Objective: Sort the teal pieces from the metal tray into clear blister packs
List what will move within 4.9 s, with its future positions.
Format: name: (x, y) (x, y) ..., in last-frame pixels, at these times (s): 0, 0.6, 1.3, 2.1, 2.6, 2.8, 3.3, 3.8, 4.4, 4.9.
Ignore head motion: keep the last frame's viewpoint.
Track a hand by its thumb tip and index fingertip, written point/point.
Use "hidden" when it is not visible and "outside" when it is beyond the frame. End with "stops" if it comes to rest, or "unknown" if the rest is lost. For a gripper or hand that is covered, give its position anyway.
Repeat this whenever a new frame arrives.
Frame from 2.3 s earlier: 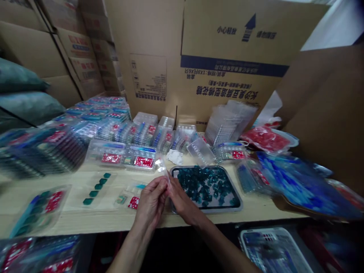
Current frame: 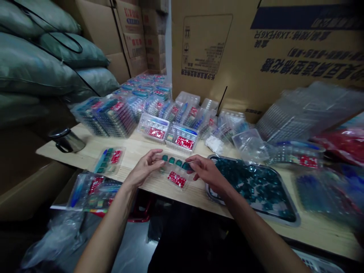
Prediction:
blister strip with five teal pieces: (175, 162) (177, 169) (142, 158) (131, 149) stops
clear pack with red packet and blue tool: (176, 176) (175, 176) (138, 163) (125, 151) stops
clear pack with red packet and blue tool: (183, 138) (183, 138) (183, 138) (183, 138) (184, 134) (188, 142) (178, 163) (187, 165) stops
clear blister strip for teal pieces: hidden hidden hidden (257, 146) (258, 148) (256, 148) (260, 147) (248, 165) (214, 169) (216, 169)
left hand: (164, 161)/(164, 151) (165, 160)/(166, 157) (149, 177)/(149, 170) (170, 148)/(171, 133) (183, 144)/(191, 121) (186, 154)/(194, 128) (189, 166)/(177, 154) (202, 145)/(209, 154) (220, 171)/(202, 152) (216, 170)/(214, 160)
right hand: (190, 164)/(185, 162) (190, 172)/(188, 168) (195, 181)/(187, 174) (203, 176)/(196, 168) (260, 162)/(267, 156) (253, 160)/(275, 155) (267, 157)/(265, 156) (251, 184)/(245, 179) (245, 176)/(238, 161) (246, 170)/(242, 166)

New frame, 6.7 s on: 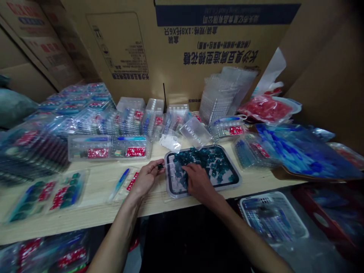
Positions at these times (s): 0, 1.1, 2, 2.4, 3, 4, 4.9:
clear blister strip for teal pieces: (160, 170) (168, 169) (170, 163) (170, 166) (173, 174) stops
left hand: (163, 166)/(165, 161) (171, 167)/(175, 163) (169, 153)/(168, 150) (165, 161)/(166, 155) (167, 167)/(166, 162) (172, 169)/(169, 164) (172, 171)/(176, 171)
right hand: (192, 177)/(182, 166) (196, 168)/(194, 163) (192, 171)/(188, 168) (199, 167)/(194, 163) (185, 185)/(178, 181) (177, 178)/(171, 170) (181, 181)/(176, 175)

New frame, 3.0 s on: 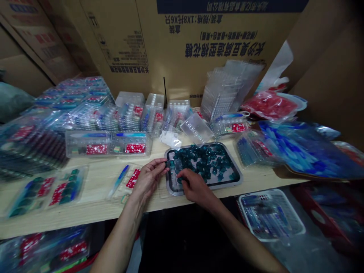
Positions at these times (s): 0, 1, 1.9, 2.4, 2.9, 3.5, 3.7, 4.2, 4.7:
left hand: (167, 165)/(166, 159) (172, 166)/(169, 162) (172, 168)/(176, 168) (177, 169)/(175, 166) (170, 171)/(168, 164) (172, 171)/(170, 167) (172, 172)/(174, 170) (174, 178)/(177, 176) (182, 161)/(182, 156)
right hand: (185, 183)/(178, 179) (177, 176)/(171, 167) (182, 179)/(176, 172) (181, 176)/(177, 163) (189, 170)/(182, 163) (183, 173)/(174, 169) (191, 171)/(184, 161) (193, 164)/(189, 160) (187, 164)/(183, 158)

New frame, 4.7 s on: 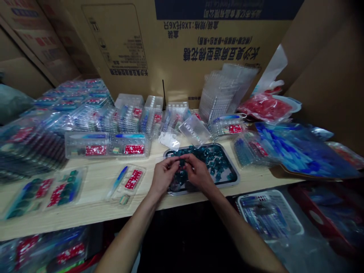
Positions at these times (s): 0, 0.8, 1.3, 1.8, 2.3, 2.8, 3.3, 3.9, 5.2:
left hand: (179, 162)/(179, 157) (174, 164)/(173, 164) (177, 171)/(177, 164) (176, 175)/(176, 169) (166, 172)/(165, 167) (170, 180)/(175, 179) (169, 171)/(171, 167) (180, 176)/(182, 166) (186, 172)/(181, 172)
right hand: (185, 165)/(180, 159) (178, 170)/(175, 167) (180, 171)/(178, 171) (180, 171)/(178, 173) (178, 167)/(175, 169) (184, 173)/(179, 171) (187, 168)/(186, 164) (193, 168)/(189, 163) (185, 157)/(182, 165)

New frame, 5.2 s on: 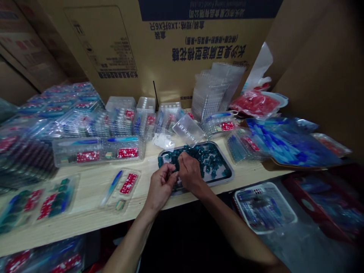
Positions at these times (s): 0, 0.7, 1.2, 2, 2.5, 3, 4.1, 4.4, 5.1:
clear pack with red packet and blue tool: (121, 189) (121, 189) (121, 189) (121, 189) (121, 189) (121, 189) (121, 189) (121, 189) (117, 195)
clear blister strip for teal pieces: (171, 171) (167, 168) (167, 171) (169, 170) (169, 173) (163, 178) (150, 181) (108, 191) (98, 193)
left hand: (181, 172)/(176, 173) (173, 172)/(169, 168) (170, 172)/(170, 172) (174, 168)/(174, 161) (174, 171)/(175, 166) (162, 185)/(167, 183) (160, 200)/(155, 178) (109, 198)/(94, 188) (90, 205)/(84, 200)
right hand: (180, 157)/(177, 165) (182, 169)/(175, 170) (173, 174)/(169, 172) (174, 168)/(180, 169) (172, 170)/(178, 171) (177, 178)/(172, 178) (161, 181)/(160, 173) (136, 187)/(130, 174) (128, 187)/(117, 178)

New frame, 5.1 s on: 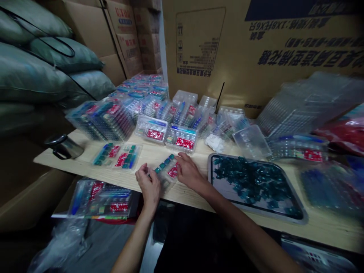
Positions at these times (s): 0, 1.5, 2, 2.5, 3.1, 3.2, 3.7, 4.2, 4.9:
empty clear blister strip: (216, 143) (216, 143) (216, 143) (216, 143) (216, 143) (216, 143) (216, 143) (219, 138) (207, 167)
clear pack with red packet and blue tool: (169, 172) (149, 162) (145, 161) stops
clear blister strip for teal pieces: (164, 164) (146, 158) (147, 159) stops
clear pack with red packet and blue tool: (182, 139) (182, 139) (182, 138) (191, 138) (197, 168) (197, 167) (196, 171) (186, 165) (190, 166)
left hand: (152, 170)/(148, 165) (152, 173)/(142, 166) (175, 148)/(179, 132) (192, 150)/(201, 126) (206, 168)/(190, 157) (206, 166)/(193, 155) (215, 172)/(212, 163) (203, 155)/(202, 150) (222, 173)/(217, 165)

